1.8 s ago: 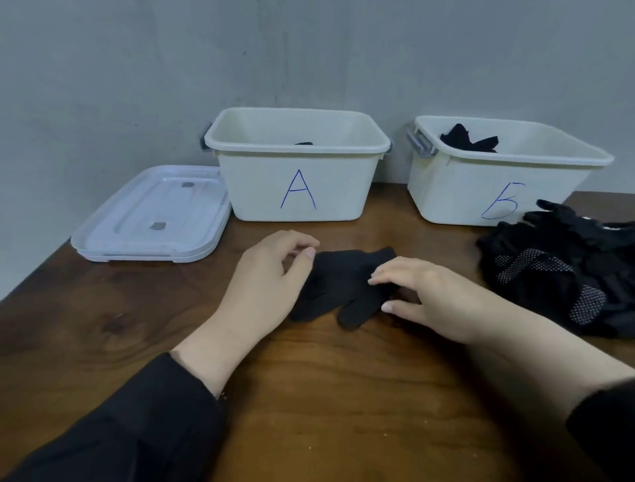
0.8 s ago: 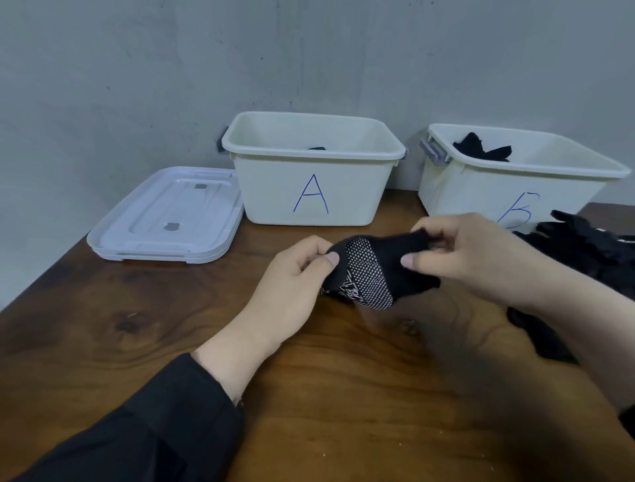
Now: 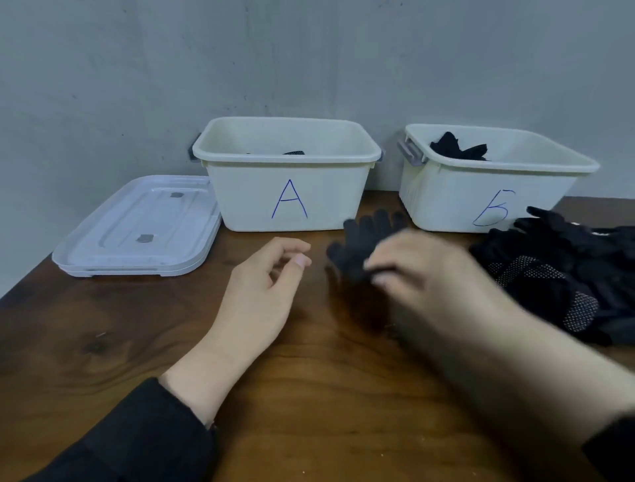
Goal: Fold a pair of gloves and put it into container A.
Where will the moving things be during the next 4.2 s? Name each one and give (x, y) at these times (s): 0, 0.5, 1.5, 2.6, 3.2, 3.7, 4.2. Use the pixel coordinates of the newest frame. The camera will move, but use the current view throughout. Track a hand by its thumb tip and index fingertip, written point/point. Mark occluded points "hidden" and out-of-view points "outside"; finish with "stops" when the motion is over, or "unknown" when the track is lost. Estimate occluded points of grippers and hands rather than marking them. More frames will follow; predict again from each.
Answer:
black glove with white grip dots: (369, 248) (374, 286) (373, 291) (388, 260) stops
black glove with white grip dots: (544, 293) (544, 293) (544, 293) (553, 299) (570, 272) (532, 244) (466, 225)
left hand: (301, 255)/(314, 250) (361, 327)/(369, 318) (324, 251)/(337, 236) (436, 282)/(433, 266) (426, 275)/(430, 264) (401, 253)/(411, 252) (339, 255)/(352, 262)
right hand: (374, 282)/(364, 267) (388, 325)/(383, 334) (386, 328)/(373, 326) (524, 336)/(525, 320) (586, 220)/(580, 230) (548, 186)/(519, 172) (486, 191)/(475, 193)

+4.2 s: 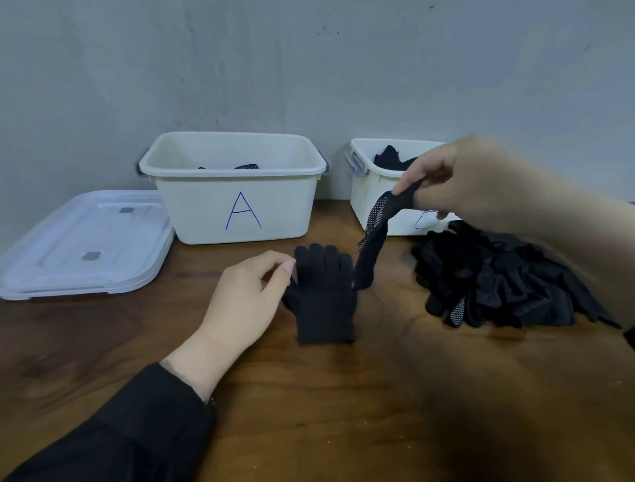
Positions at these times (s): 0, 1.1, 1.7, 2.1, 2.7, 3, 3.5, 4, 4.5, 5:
black glove with white grip dots: (379, 229) (313, 288) (320, 289) (325, 285) (324, 270) (322, 267) (323, 270) (327, 275) (324, 262) (322, 266)
left hand: (286, 261)/(299, 267) (277, 277)/(284, 275) (316, 330)/(313, 311) (326, 335)/(322, 314) (311, 297)/(312, 280) (305, 302)/(311, 275) (311, 313)/(313, 290) (308, 295)/(311, 292) (307, 281)/(309, 265) (316, 299)/(318, 275)
right hand: (405, 198)/(395, 200) (319, 336)/(314, 324) (339, 343)/(329, 324) (341, 322)/(339, 322) (335, 295)/(340, 291) (339, 302)/(334, 287) (336, 314)/(325, 285) (343, 302)/(337, 302) (342, 282)/(338, 266) (332, 305)/(323, 279)

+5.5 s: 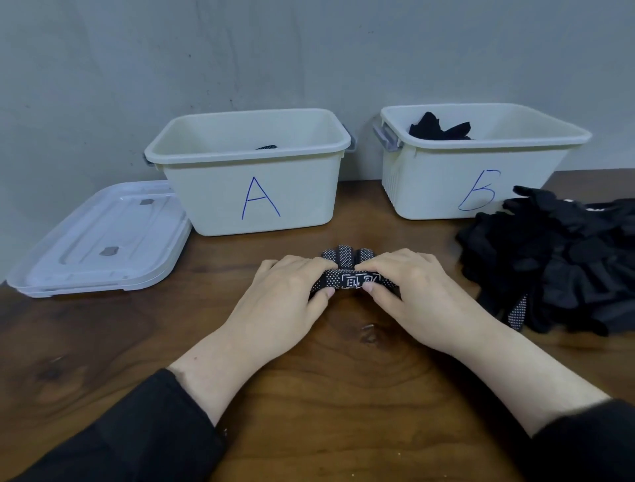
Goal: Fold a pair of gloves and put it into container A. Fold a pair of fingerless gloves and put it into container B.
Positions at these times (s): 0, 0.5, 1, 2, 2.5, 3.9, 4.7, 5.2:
black glove with white grip dots: (350, 279) (356, 294) (360, 302) (311, 83) (236, 151) (234, 145) stops
black glove with white grip dots: (348, 260) (356, 294) (360, 302) (312, 84) (236, 151) hidden hidden hidden
black fingerless glove: hidden hidden hidden hidden hidden (555, 248) (553, 205) (368, 275)
left hand: (333, 283)/(340, 260) (337, 277)/(336, 258) (335, 280)/(339, 278) (166, 138)/(177, 140) (159, 138)/(170, 136) (473, 277)/(481, 260) (436, 229)/(439, 218) (315, 253)/(325, 247)
right hand: (365, 282)/(353, 272) (373, 281)/(362, 287) (356, 293)/(345, 288) (321, 78)/(315, 87) (245, 147)/(253, 149) (547, 240)/(545, 223) (599, 157)/(574, 173) (381, 267)/(371, 257)

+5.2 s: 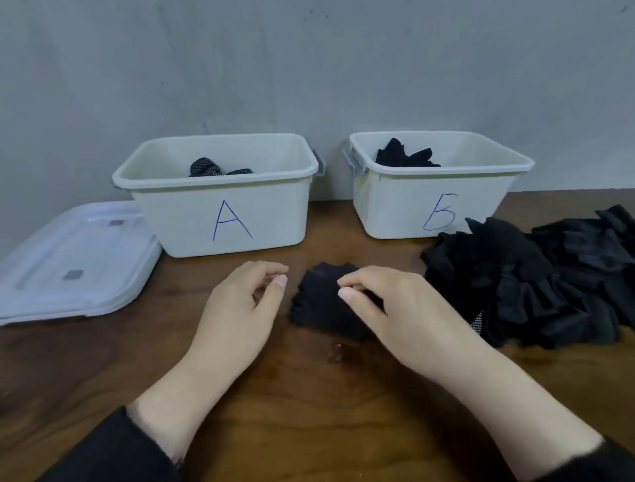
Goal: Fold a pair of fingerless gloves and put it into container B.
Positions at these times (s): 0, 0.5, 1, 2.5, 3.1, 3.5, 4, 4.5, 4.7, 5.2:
black fingerless glove: (329, 298) (339, 301) (327, 260) (324, 281) stops
black fingerless glove: hidden hidden hidden hidden (521, 292) (542, 273) (515, 240) (435, 283) (430, 281) (396, 261)
left hand: (281, 277)/(292, 270) (313, 311)/(315, 293) (250, 255)/(259, 242) (405, 300)/(404, 305) (444, 313)/(443, 308) (437, 302)/(437, 295) (426, 283)/(419, 255) (419, 283)/(411, 261) (424, 286)/(421, 274) (380, 242)/(389, 242)
right hand: (342, 290)/(335, 279) (362, 357)/(351, 322) (367, 265)/(358, 267) (431, 261)/(433, 285) (512, 296)/(502, 274) (558, 243)/(553, 237) (536, 178)/(543, 183) (440, 240)/(443, 245) (434, 244)/(436, 246) (433, 244)/(416, 246)

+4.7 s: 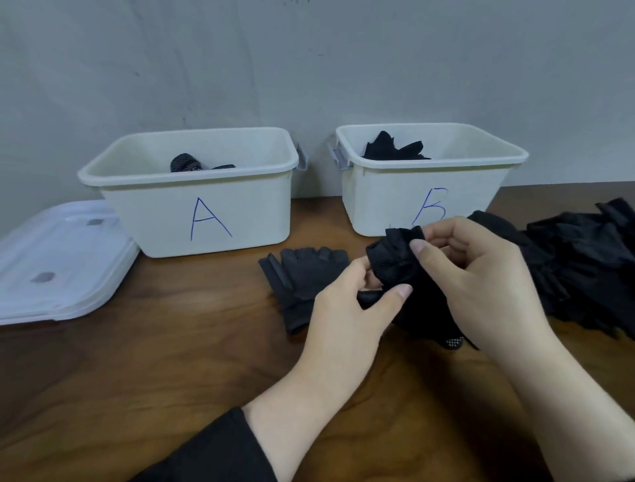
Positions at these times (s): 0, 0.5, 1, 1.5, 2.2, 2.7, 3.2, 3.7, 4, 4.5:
black fingerless glove: (301, 282) (301, 282) (301, 282) (301, 282) (193, 316) (176, 329) stops
black fingerless glove: (412, 281) (377, 260) (313, 274) (298, 279) (191, 282) (182, 291) stops
black glove with white grip dots: hidden hidden hidden hidden hidden hidden (481, 249) (442, 236) (342, 306) (346, 305)
left hand: (405, 287)/(402, 274) (356, 240)/(366, 239) (298, 211)/(284, 212) (311, 324)/(317, 286) (202, 314)/(205, 292) (358, 305)/(358, 283) (390, 294)/(390, 269) (350, 260)/(354, 240) (288, 267)/(298, 253) (323, 305)/(327, 289)
right hand: (416, 242)/(417, 244) (415, 242)/(397, 244) (335, 261)/(344, 250) (327, 291)/(326, 263) (234, 325)/(232, 285) (411, 273)/(407, 281) (499, 252)/(496, 229) (462, 202)/(449, 214) (351, 275)/(344, 259) (382, 319)/(374, 307)

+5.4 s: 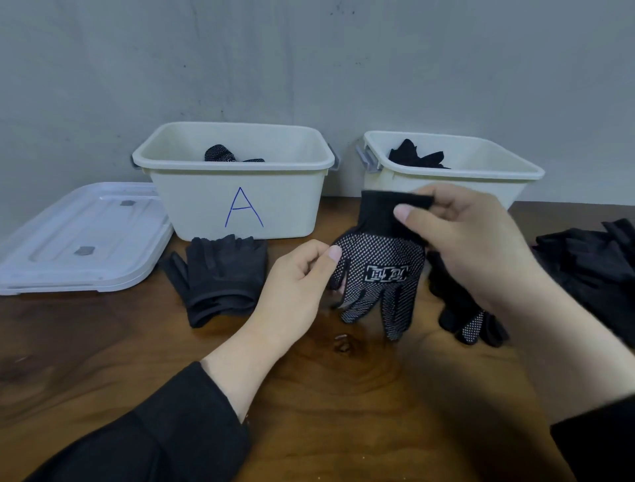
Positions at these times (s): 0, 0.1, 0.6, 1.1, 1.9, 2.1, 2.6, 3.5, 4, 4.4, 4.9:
black glove with white grip dots: (382, 263) (385, 247) (358, 255) (365, 271) (367, 278) stops
black fingerless glove: hidden hidden hidden hidden (503, 257) (498, 256) (465, 250) (347, 221) (221, 259) (215, 263) (232, 268)
left hand: (335, 247)/(340, 273) (330, 243)/(333, 270) (307, 241)/(315, 227) (356, 300)/(366, 307) (389, 281)/(394, 277) (388, 288)/(393, 282) (397, 267)/(396, 238) (309, 213)/(313, 211) (212, 247)/(212, 240) (223, 292)/(221, 284) (340, 284)/(343, 270)
right hand: (400, 210)/(392, 207) (396, 186)/(390, 190) (383, 278)/(372, 266) (376, 318)/(366, 318) (508, 250)/(515, 231) (517, 254)/(514, 244) (505, 215)/(487, 225) (373, 292)/(363, 284) (282, 277)/(275, 232) (252, 306)/(237, 269) (398, 251)/(390, 252)

